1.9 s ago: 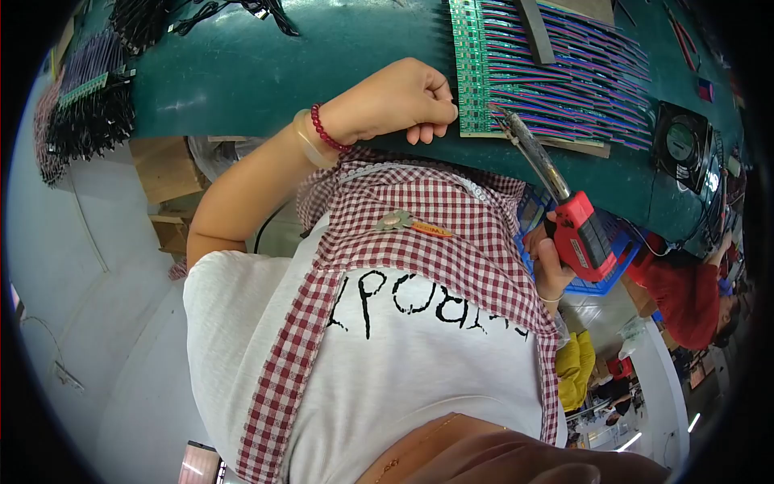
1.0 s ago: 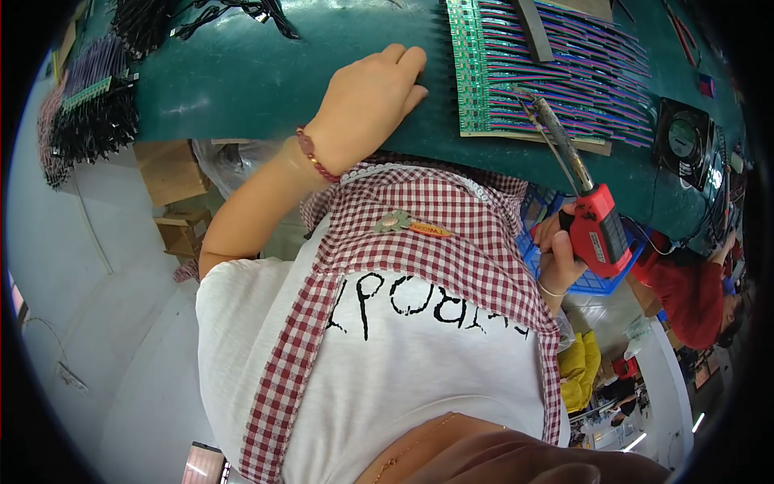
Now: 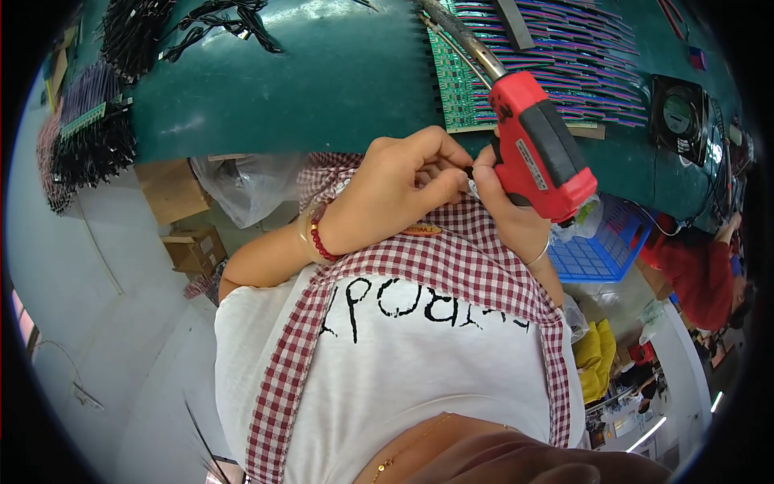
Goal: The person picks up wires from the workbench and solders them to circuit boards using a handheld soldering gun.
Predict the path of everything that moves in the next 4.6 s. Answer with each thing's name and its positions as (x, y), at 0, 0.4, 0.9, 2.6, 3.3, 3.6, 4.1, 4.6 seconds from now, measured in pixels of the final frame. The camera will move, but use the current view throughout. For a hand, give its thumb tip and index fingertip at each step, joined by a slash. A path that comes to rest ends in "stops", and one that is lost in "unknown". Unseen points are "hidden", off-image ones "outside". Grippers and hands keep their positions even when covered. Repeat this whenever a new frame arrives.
red soldering gun: (532, 136) (588, 174) (569, 225) (565, 228) (557, 226) (570, 230) (591, 219) (623, 182)
left hand: (460, 173)/(456, 168) (438, 136)/(431, 142) (445, 122)/(434, 131) unknown
right hand: (475, 176)/(485, 137) (533, 190)/(544, 158) (532, 241)/(537, 216) (526, 244)/(530, 226) (522, 242)/(527, 224) (527, 245)/(534, 224) (561, 241)/(554, 197) (601, 202)/(588, 162)

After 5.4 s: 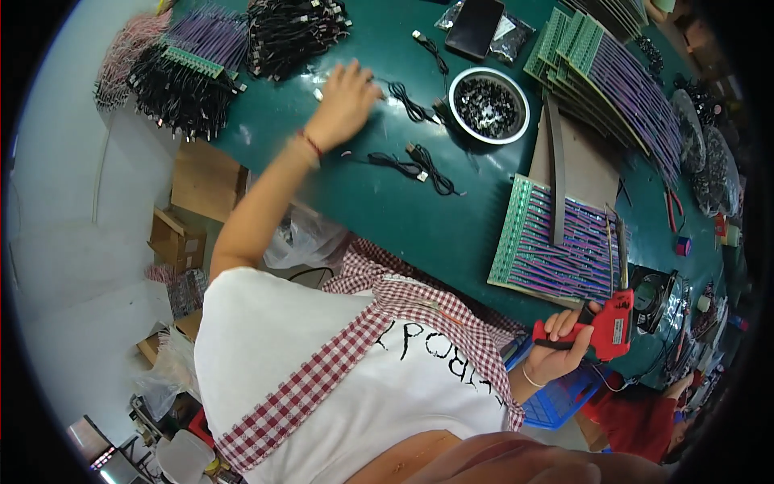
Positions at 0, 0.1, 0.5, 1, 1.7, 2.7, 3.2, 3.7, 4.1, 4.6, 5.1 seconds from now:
red soldering gun: (612, 323) (617, 329) (628, 344) (630, 336) (625, 336) (615, 301) (589, 268) (599, 264) (595, 253) (596, 288) (570, 301)
bunch of black USB cables: (300, 30) (300, 30) (329, 27) (388, 82) (417, 101) stops
coiled black USB cable: hidden hidden hidden hidden (453, 205) (489, 222) (500, 266) (507, 261) hidden hidden hidden
left hand: (373, 98)/(371, 90) (380, 99)/(375, 83) (350, 29)/outside (402, 86)/(385, 48) (479, 195)/(468, 204) (480, 224)/(482, 217) (514, 274)/(517, 269) (515, 259)/(522, 256) (522, 256)/(529, 252) (522, 190)/(521, 187) (523, 192)/(522, 191)
right hand: (594, 328)/(595, 300) (596, 331)/(598, 305) (610, 347)/(612, 322) (611, 341)/(614, 315) (608, 340)/(610, 314) (570, 306)/(590, 280) (535, 280)/(545, 265) (547, 270)/(555, 263) (543, 265)/(550, 260) (560, 299)/(568, 294) (532, 312)/(545, 302)

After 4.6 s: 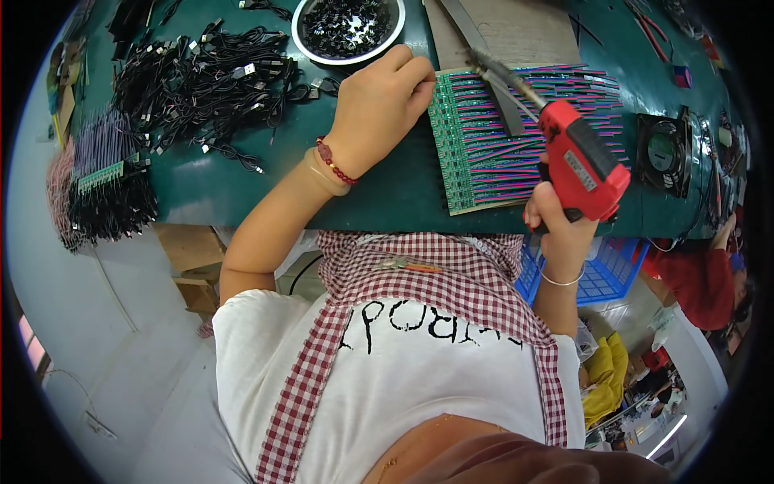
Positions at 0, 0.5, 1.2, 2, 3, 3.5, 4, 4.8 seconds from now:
red soldering gun: (577, 155) (555, 178) (563, 180) (556, 191) (569, 191) (569, 186) (593, 193) (552, 154)
coiled black USB cable: hidden hidden hidden hidden hidden hidden (323, 89) (466, 210)
left hand: (427, 83)/(422, 81) (428, 85)/(425, 85) (427, 87)/(426, 82) (428, 81)/(420, 79) (424, 78)/(418, 77) (397, 73)/(392, 67) (363, 119)/(362, 108) (452, 204)/(461, 193)
right hand: (536, 186)/(546, 173) (514, 208)/(528, 189) (525, 207)/(532, 183) (517, 214)/(525, 205) (528, 210)/(535, 183) (526, 207)/(535, 181) (548, 212)/(552, 181) (490, 199)/(510, 152)

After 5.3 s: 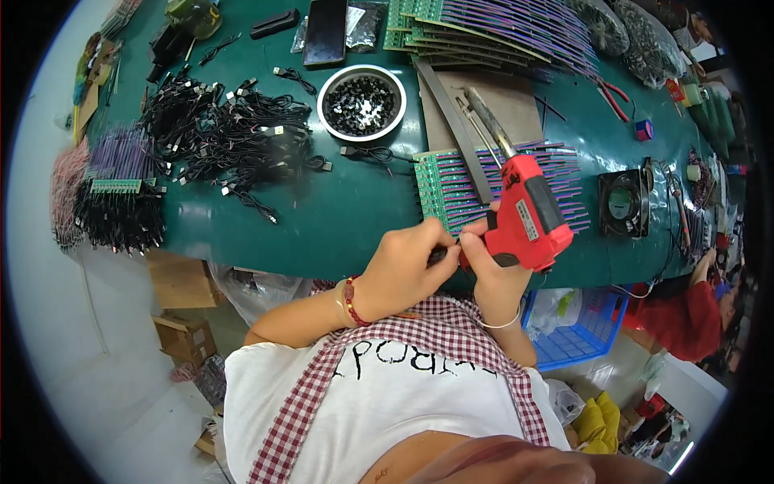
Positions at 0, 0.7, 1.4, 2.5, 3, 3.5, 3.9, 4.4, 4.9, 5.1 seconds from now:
red soldering gun: (527, 208) (519, 187) (513, 191) (535, 234) (520, 247) (531, 249) (523, 252) (537, 254) (529, 255) (530, 254)
coiled black USB cable: (438, 254) (421, 222) (419, 230) (351, 152) stops
left hand: (454, 250)/(446, 245) (451, 218)/(442, 224) (449, 225)/(442, 234) (417, 167)/(414, 162) stops
right hand: (464, 242)/(490, 209) (461, 225)/(481, 190) (462, 229)/(471, 206) (498, 258)/(509, 234) (491, 269)/(500, 252) (497, 270)/(505, 246) (492, 273)/(498, 256) (500, 272)/(507, 252) stops

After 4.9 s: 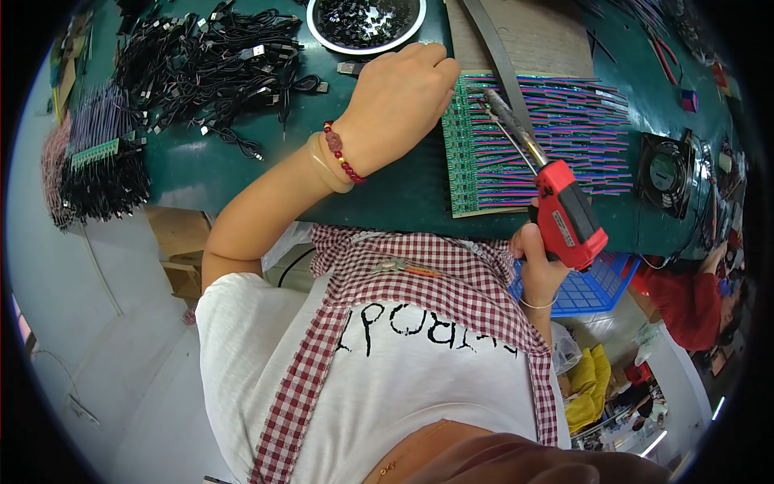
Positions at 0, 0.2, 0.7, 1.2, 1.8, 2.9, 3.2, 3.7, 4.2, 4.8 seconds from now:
red soldering gun: (566, 209) (568, 210) (591, 212) (608, 211) (609, 203) (563, 142) (544, 138) (557, 149) (558, 155) (565, 136)
coiled black USB cable: (352, 69) (352, 69) (355, 70) (397, 84) stops
coiled black USB cable: hidden hidden hidden hidden (370, 116) (436, 179) (436, 180) (436, 182) (418, 234) (454, 179)
left hand: (448, 87)/(441, 82) (447, 86)/(442, 82) (438, 99)/(435, 89) (311, 98)/(311, 88) (330, 130)/(305, 99) (470, 172)/(464, 182) (468, 175)/(464, 172) (469, 179)/(457, 183) (475, 185)/(469, 199) (467, 169)/(466, 168)
right hand: (526, 224)/(537, 203) (528, 225)/(538, 200) (549, 222)/(560, 195) (568, 219)/(575, 191) (567, 216)/(568, 183) (485, 177)/(515, 129) (494, 177)/(501, 162) (494, 180)/(501, 164) (494, 187)/(497, 170) (494, 171)/(502, 160)

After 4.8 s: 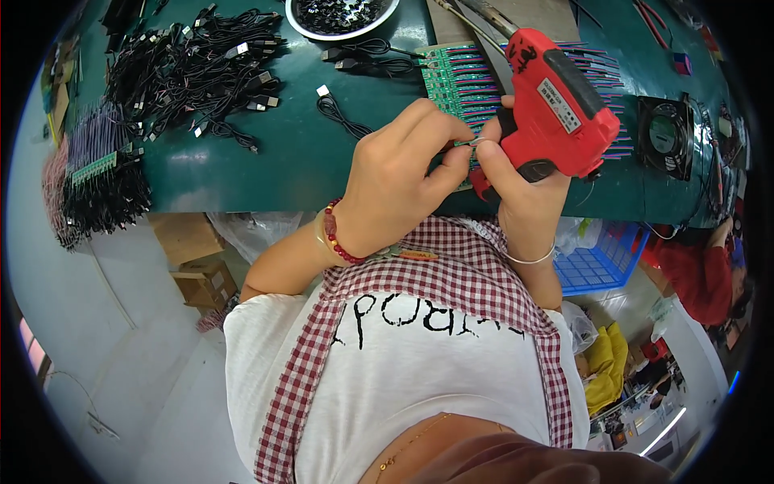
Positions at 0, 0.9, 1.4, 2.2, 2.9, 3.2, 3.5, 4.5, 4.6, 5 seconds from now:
red soldering gun: (554, 100) (551, 175) (562, 185) (559, 190) (568, 194) (573, 193) (584, 192) (536, 138) (537, 143) (555, 108)
coiled black USB cable: (441, 155) hidden hidden hidden hidden hidden (373, 82) stops
coiled black USB cable: (343, 119) (343, 119) (343, 119) (343, 119) (343, 119) (343, 119) (324, 101) (412, 155) (427, 165) (427, 165)
left hand: (454, 144)/(452, 142) (429, 78)/(419, 78) unknown
right hand: (483, 143)/(490, 131) (510, 201)/(522, 185) (523, 202)/(533, 177) (517, 209)/(525, 186) (525, 209)/(536, 180) (529, 206)/(538, 178) (540, 202)/(549, 175) (471, 166)/(475, 149) (473, 165)/(478, 149) (485, 153)/(509, 112)

